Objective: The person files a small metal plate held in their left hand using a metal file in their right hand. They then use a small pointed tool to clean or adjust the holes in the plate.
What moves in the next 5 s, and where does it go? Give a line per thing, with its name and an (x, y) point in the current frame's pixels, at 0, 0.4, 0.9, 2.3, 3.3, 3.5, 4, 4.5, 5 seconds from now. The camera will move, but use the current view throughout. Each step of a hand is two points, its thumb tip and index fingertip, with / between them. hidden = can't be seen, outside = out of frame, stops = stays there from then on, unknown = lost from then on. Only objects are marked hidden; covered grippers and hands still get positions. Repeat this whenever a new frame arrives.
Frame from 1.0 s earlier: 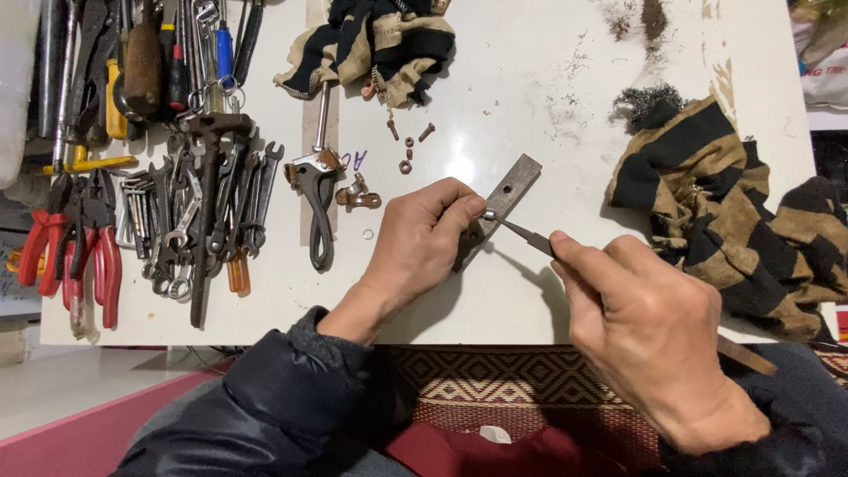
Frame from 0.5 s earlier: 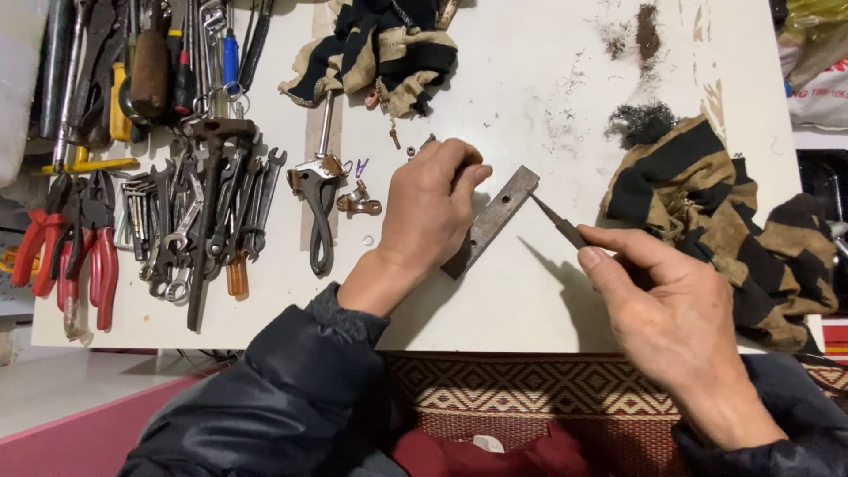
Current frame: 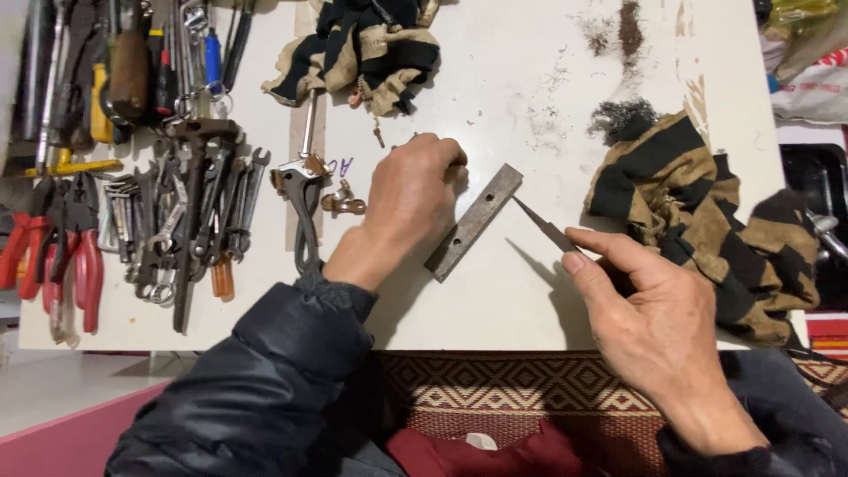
pointed metal file: (623, 282) (605, 284) (577, 285) (584, 303) (560, 307) (565, 306) (561, 314) stops
small metal nut: (450, 201) (442, 193) (438, 207) (456, 243) (460, 243) stops
left hand: (455, 170)/(457, 176) (434, 187)/(446, 188) (433, 196)/(444, 208) (452, 233)/(445, 237) (458, 236)/(445, 240) stops
right hand: (575, 264)/(570, 238) (551, 265)/(551, 243) (530, 274)/(526, 246) (525, 286)/(523, 257) (511, 289)/(506, 263) (516, 278)/(508, 264) (511, 292)/(507, 271) stops

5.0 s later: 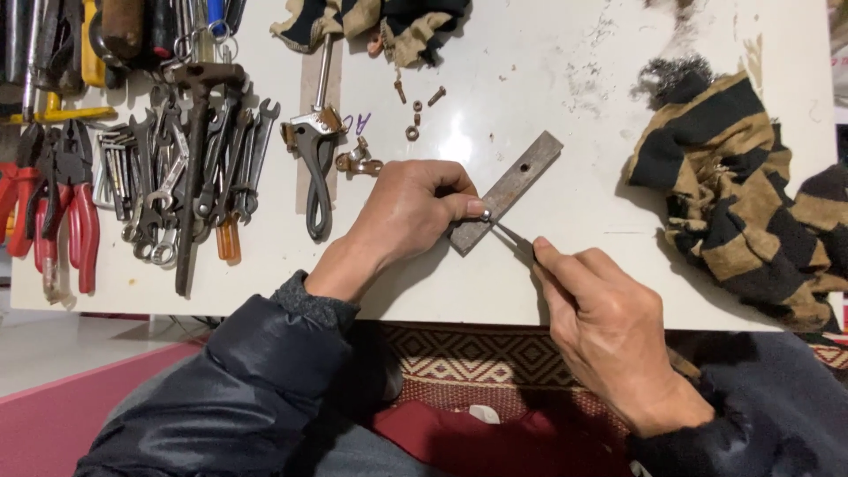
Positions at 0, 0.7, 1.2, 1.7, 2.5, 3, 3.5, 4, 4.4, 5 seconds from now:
pointed metal file: (590, 294) (596, 280) (594, 287) (594, 285) (621, 272) (624, 280) (633, 278) (630, 287) (648, 284) (644, 279)
small metal nut: (486, 215) (483, 218) (487, 217) (486, 213) (483, 187) (500, 202) (495, 214) (503, 209) (502, 210) (493, 211)
left hand: (484, 204)/(470, 210) (483, 213)/(466, 214) (487, 210)/(469, 213) (486, 205)/(468, 210) (474, 183)/(489, 183) (494, 194)/(502, 200) (498, 189)/(485, 232) (500, 198)/(504, 203) (498, 197)/(497, 206) (494, 193)/(493, 209)
right hand: (535, 268)/(535, 247) (540, 253)/(543, 230) (535, 260)/(539, 239) (547, 265)/(542, 244) (568, 250)/(557, 218) (565, 253)/(560, 226) (569, 267)/(563, 230) (569, 260)/(560, 238) (574, 261)/(566, 235) (584, 256)/(558, 227)

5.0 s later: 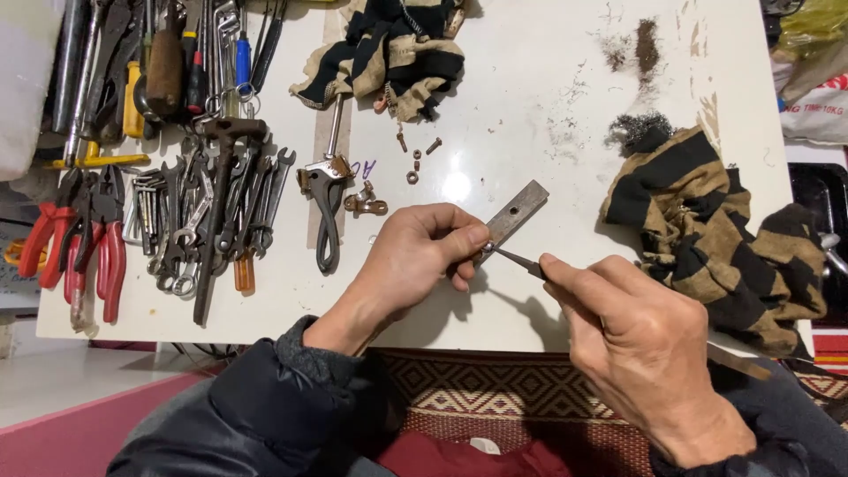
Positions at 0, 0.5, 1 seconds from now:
pointed metal file: (623, 307) (622, 308) (607, 292)
small metal nut: (488, 246) (486, 240) (481, 210)
left hand: (487, 230)/(487, 244) (485, 225)/(485, 236) (473, 206)/(477, 208)
right hand: (570, 287)/(544, 260) (557, 281)/(542, 257) (553, 268)/(548, 235)

